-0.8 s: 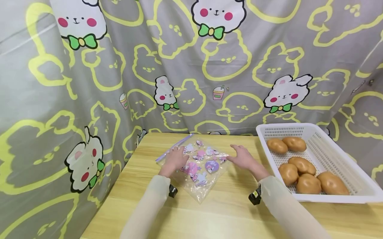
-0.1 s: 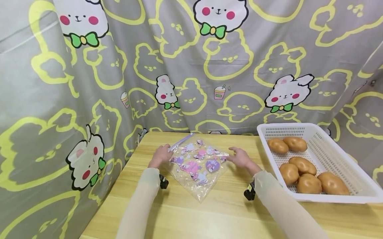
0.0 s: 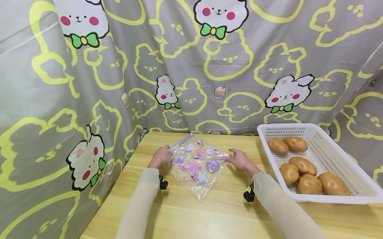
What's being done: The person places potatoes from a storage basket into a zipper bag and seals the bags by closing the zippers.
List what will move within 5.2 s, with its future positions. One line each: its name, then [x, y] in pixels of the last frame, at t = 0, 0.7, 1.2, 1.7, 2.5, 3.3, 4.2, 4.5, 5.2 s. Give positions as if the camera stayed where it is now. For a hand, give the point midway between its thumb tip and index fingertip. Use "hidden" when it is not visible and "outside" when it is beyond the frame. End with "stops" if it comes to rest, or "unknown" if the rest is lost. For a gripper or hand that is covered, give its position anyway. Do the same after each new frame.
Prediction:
clear printed zipper bag with purple seal: [197, 166] [197, 167] [197, 168] [196, 166] [203, 168] [212, 172] [212, 169] [211, 169] [199, 174]
left hand: [171, 151] [167, 155] [168, 157] [169, 147] [178, 141] [190, 140] [185, 138] [185, 140] [186, 135]
right hand: [229, 154] [228, 158] [230, 160] [231, 166] [228, 147] [230, 137] [238, 137] [237, 139] [225, 149]

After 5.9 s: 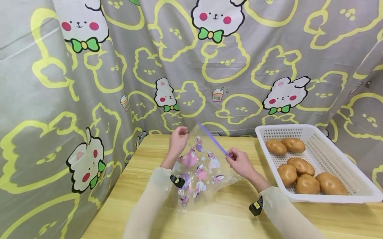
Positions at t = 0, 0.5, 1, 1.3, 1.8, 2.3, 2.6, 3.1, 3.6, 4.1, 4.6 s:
clear printed zipper bag with purple seal: [201, 169] [205, 168] [206, 170] [205, 169] [208, 171] [207, 171] [207, 171] [208, 168] [210, 167] stops
left hand: [189, 133] [212, 149] [218, 151] [219, 150] [222, 153] [222, 152] [222, 152] [220, 152] [221, 153] [221, 151] [220, 155]
right hand: [227, 159] [227, 162] [229, 165] [226, 167] [227, 170] [227, 171] [230, 169] [233, 167] [234, 162] [235, 159] [238, 157]

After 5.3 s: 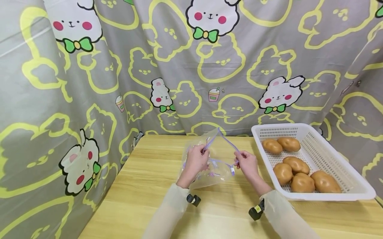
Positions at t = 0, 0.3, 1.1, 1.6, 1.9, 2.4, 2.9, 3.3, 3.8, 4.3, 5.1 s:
clear printed zipper bag with purple seal: [209, 163] [208, 162] [204, 161] [203, 162] [203, 162] [206, 167] [204, 169] [204, 170] [202, 170] stops
left hand: [207, 153] [202, 149] [191, 143] [190, 142] [190, 143] [202, 146] stops
right hand: [236, 154] [236, 153] [236, 154] [237, 155] [236, 156] [232, 158] [235, 157] [255, 152] [272, 153] [277, 162] [281, 172]

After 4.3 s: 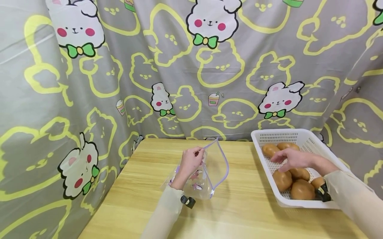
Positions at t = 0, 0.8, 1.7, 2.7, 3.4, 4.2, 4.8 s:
oval brown potato: [282, 179] [282, 179] [282, 178] [281, 176] [280, 159] [261, 153] [237, 160]
right hand: [276, 167] [281, 178] [282, 176] [282, 176] [282, 160] [260, 152] [237, 159]

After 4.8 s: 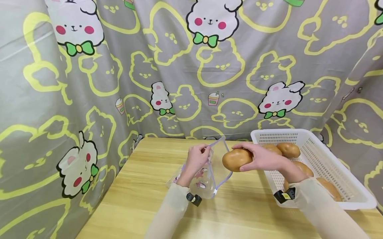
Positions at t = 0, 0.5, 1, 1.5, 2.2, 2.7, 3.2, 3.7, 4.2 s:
clear printed zipper bag with purple seal: [203, 173] [206, 172] [208, 172] [211, 170] [214, 168] stops
oval brown potato: [237, 160] [233, 163] [233, 164] [230, 164] [230, 164] [229, 163] [225, 164] [216, 168] [216, 168]
left hand: [211, 149] [213, 149] [215, 149] [218, 148] [219, 146] [220, 145] [220, 144] [218, 144] [215, 145]
right hand: [236, 159] [231, 162] [229, 162] [229, 161] [230, 162] [229, 160] [229, 162] [233, 161] [264, 163]

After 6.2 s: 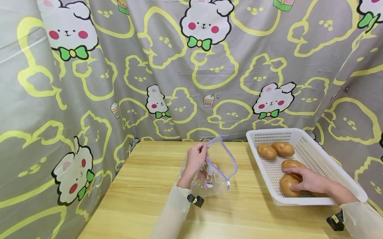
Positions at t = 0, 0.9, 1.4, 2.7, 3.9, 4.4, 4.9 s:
plump brown potato: [291, 185] [290, 184] [289, 183] [290, 181] [284, 164] [264, 158] [246, 158]
right hand: [288, 180] [289, 181] [291, 183] [288, 182] [282, 161] [264, 156] [246, 156]

